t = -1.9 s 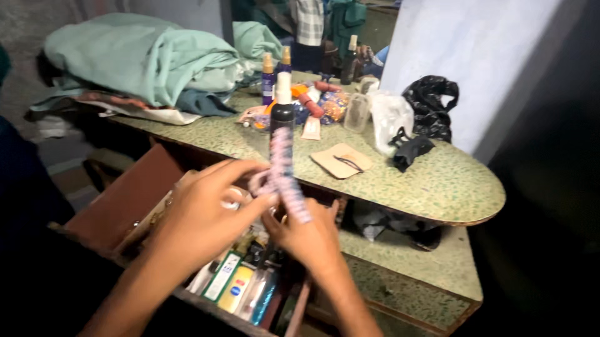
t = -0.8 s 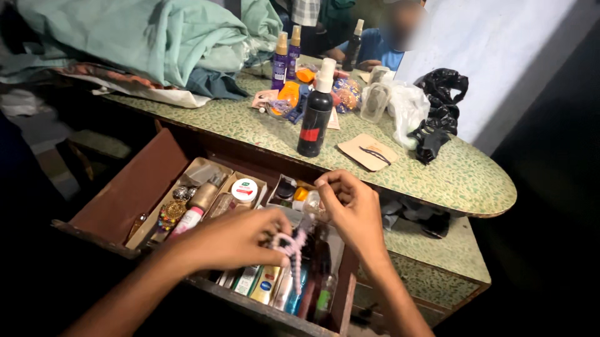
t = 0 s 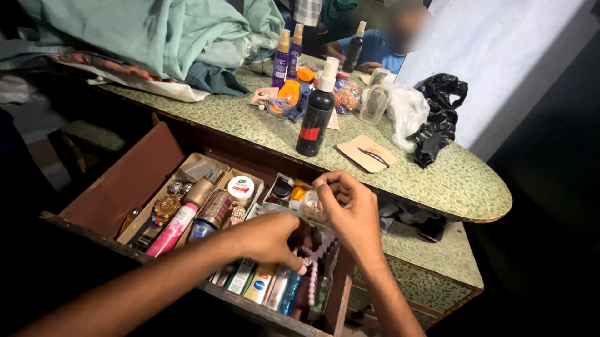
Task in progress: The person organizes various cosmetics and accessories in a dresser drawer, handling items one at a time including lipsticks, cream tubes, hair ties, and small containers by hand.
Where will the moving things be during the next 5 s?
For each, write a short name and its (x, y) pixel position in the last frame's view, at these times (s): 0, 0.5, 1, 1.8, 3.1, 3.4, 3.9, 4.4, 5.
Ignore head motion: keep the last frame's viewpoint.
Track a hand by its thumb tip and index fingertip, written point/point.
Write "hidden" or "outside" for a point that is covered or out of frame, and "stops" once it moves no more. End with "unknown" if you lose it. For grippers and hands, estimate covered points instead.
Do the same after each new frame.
pink beaded hair clip: (312, 257) (316, 255) (260, 216) (238, 245) (263, 260) stops
black spray bottle with red label: (316, 117) (316, 117) (316, 117) (316, 117) (316, 117) (316, 117) (320, 111) (181, 147) (192, 194)
left hand: (299, 274)/(292, 250) (303, 268)/(288, 246) (249, 235)/(250, 214) (223, 258)/(232, 228) (284, 187)/(273, 181) (304, 183)/(289, 178) (332, 135)/(307, 129) (207, 177)/(194, 165) (184, 217)/(185, 177)
right hand: (320, 183)/(318, 185) (320, 184)/(318, 185) (335, 176)/(318, 182) (327, 180)/(321, 184) (314, 189)/(313, 185) (313, 193)/(314, 187) (318, 194)/(318, 189) (319, 186)/(316, 184) (320, 185)/(317, 184)

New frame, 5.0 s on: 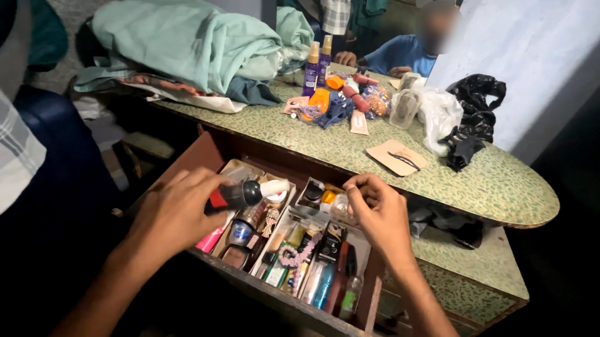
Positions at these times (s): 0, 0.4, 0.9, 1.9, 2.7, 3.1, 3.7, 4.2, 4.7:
black spray bottle with red label: (234, 196) (263, 182) (275, 169) (263, 164) stops
blue flower hair claw clip: (336, 110) (336, 110) (336, 110) (336, 110) (336, 110) (336, 110) (343, 77) (291, 203) (285, 203)
left hand: (227, 217)/(229, 181) (240, 187)/(252, 170) (251, 171)/(257, 162) (275, 233)/(265, 234) (256, 221)/(248, 222) (251, 219)/(247, 217) (248, 216)/(244, 217) (248, 214)/(248, 208) (292, 227)/(288, 209)
right hand: (350, 188)/(347, 187) (351, 189)/(347, 190) (350, 189)/(348, 189) (345, 192)/(346, 192) (339, 149)/(339, 141) (350, 102)/(344, 97) (367, 80)/(370, 71) (313, 217)/(318, 217) (312, 213)/(318, 193)

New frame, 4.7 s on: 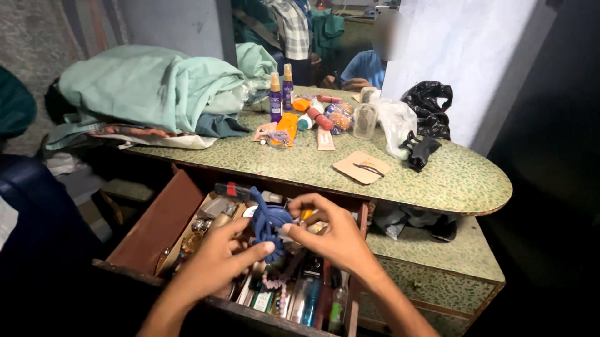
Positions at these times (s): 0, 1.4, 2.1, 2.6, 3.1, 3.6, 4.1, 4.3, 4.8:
blue flower hair claw clip: (267, 225) (323, 275) (315, 296) (309, 303) stops
left hand: (272, 246)/(269, 230) (314, 275)/(303, 279) (314, 304)/(313, 278) (312, 269)/(307, 270) (382, 179)/(370, 165) (353, 153)/(336, 147) (337, 216)/(331, 216) (396, 194)/(386, 202) (495, 308)/(511, 259)
right hand: (289, 230)/(293, 211) (335, 190)/(323, 203) (326, 196)/(318, 209) (319, 200)/(318, 212) (300, 247)/(306, 233) (299, 232)/(303, 225) (293, 253)/(312, 254) (290, 255)/(301, 235) (292, 249)/(297, 232)

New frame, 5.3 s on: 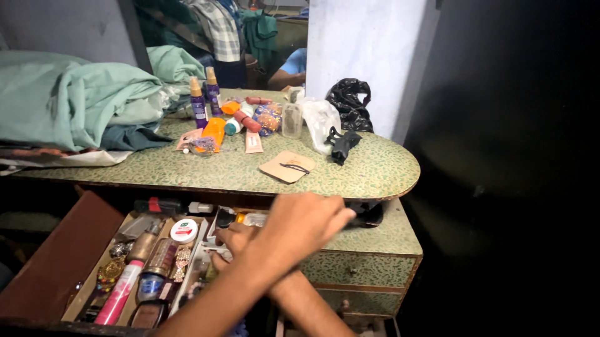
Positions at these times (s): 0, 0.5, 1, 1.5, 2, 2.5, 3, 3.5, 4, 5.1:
beige card with black hair pins: (288, 167) (288, 167) (290, 168) (296, 162) (185, 195) (205, 212) (149, 232) (67, 219) (130, 230) (172, 229)
left hand: (349, 220)/(340, 204) (259, 169)/(251, 151) (289, 186)/(274, 162) (299, 173)/(270, 168) (148, 200)/(187, 201) (183, 227)/(187, 231) (129, 217)/(131, 215) (19, 229)/(36, 218) (87, 221)/(103, 214) (142, 219)/(150, 218)
right hand: (216, 257)/(219, 233) (216, 256)/(230, 243) (215, 258)/(225, 241) (217, 260)/(228, 242) (230, 222)/(240, 205) (234, 213)/(238, 212) (252, 204)/(246, 197) (238, 211)/(236, 207) (239, 208)/(236, 206) (282, 199)/(264, 193)

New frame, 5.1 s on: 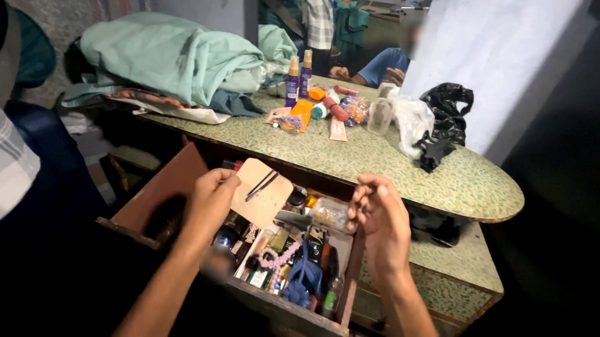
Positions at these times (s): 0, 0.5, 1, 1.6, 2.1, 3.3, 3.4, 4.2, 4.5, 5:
beige card with black hair pins: (261, 192) (272, 192) (286, 191) (294, 197) (286, 211) (292, 207) (291, 207) (296, 211) stops
left hand: (238, 176)/(243, 177) (252, 188)/(249, 181) (276, 197)/(269, 191) (292, 207)/(287, 200) (282, 203)/(265, 198) (277, 193)/(273, 195) (276, 190)/(265, 194) (287, 209)/(277, 205) stops
right hand: (382, 188)/(362, 178) (394, 272)/(395, 263) (352, 257)/(356, 217) (364, 265)/(348, 240) (361, 265)/(344, 246) (362, 262)/(345, 244) (362, 263)/(345, 244) (365, 271)/(350, 251) stops

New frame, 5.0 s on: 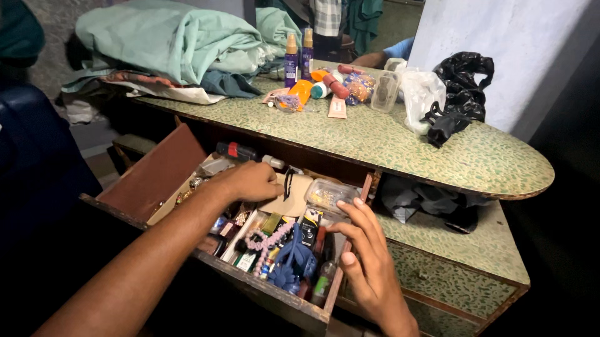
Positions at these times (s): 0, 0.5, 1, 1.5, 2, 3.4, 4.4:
pinkish-red lipstick tube: (336, 87) (336, 87) (336, 87) (336, 87) (336, 87) (329, 71) (327, 235)
left hand: (281, 191)/(269, 191) (278, 195)/(270, 191) (282, 190)/(279, 189) (314, 198)/(311, 198) (319, 111)/(312, 109) (329, 88)/(318, 64) (313, 224)/(320, 243)
right hand: (345, 249)/(333, 229) (344, 249)/(332, 229) (343, 250)/(331, 229) (342, 249)/(330, 227) (343, 249)/(330, 226) (340, 252)/(327, 232) (346, 243)/(351, 223)

